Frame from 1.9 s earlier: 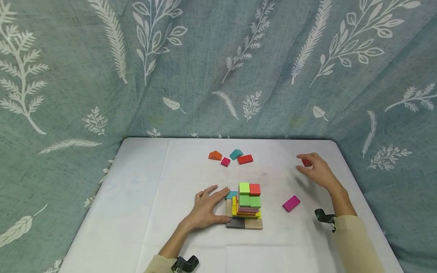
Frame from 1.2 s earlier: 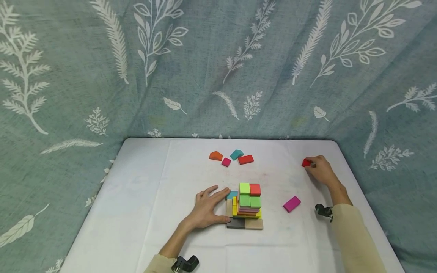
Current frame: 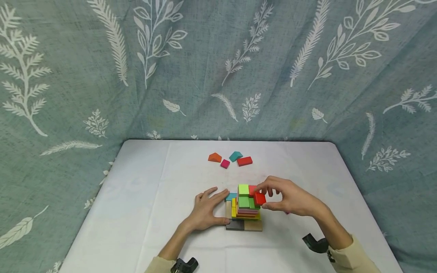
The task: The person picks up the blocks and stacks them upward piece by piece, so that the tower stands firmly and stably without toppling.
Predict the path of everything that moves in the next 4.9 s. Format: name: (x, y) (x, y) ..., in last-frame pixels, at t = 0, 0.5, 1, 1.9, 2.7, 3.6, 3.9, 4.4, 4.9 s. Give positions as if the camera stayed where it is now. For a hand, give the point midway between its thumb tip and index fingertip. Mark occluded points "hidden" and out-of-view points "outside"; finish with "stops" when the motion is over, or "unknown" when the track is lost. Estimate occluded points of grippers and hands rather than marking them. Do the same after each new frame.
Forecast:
small pink square block: (225, 164) (225, 164) (225, 164) (225, 164) (225, 164) (225, 164) (224, 169) (227, 188) (240, 203)
left hand: (221, 205) (221, 205) (221, 205) (221, 205) (220, 201) (216, 165) (214, 169) (217, 189) (228, 203)
right hand: (250, 198) (249, 200) (247, 200) (251, 199) (248, 213) stops

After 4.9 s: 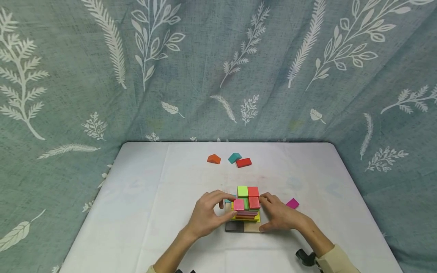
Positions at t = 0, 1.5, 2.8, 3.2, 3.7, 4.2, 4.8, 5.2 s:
magenta rectangular block: (292, 204) (292, 204) (290, 206) (281, 193) (255, 183) (249, 189) stops
left hand: (228, 205) (230, 200) (220, 213) stops
right hand: (248, 215) (248, 214) (277, 206) (269, 194) (244, 184) (238, 190) (238, 190) (244, 172)

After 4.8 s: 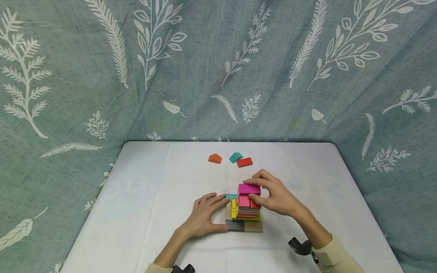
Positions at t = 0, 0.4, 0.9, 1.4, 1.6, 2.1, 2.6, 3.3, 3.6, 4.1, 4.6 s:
red rectangular block: (244, 162) (244, 162) (244, 162) (246, 164) (246, 161) (251, 172) (254, 198) (251, 199) stops
right hand: (238, 190) (245, 171) (241, 161) (240, 164) (242, 162) (248, 175) (252, 199) (250, 203) (249, 202) (251, 194) (246, 212)

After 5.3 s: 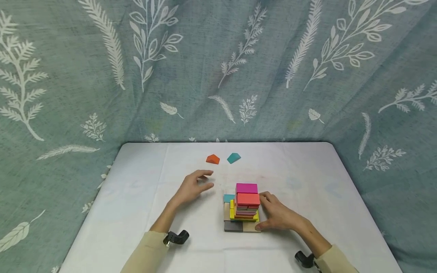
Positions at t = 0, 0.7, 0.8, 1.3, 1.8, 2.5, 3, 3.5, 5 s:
orange triangular block: (213, 159) (214, 159) (214, 159) (222, 164) (243, 184) (247, 187) stops
left hand: (206, 178) (204, 158) (204, 158) (215, 165) (234, 183) (239, 187) (239, 186) (239, 186) (224, 158)

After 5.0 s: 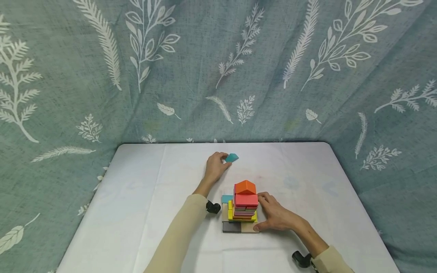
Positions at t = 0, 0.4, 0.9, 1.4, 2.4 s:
teal triangular block: (231, 158) (232, 155) (243, 163) (242, 194) (246, 198)
left hand: (222, 159) (222, 156) (229, 165) (228, 196) (234, 199)

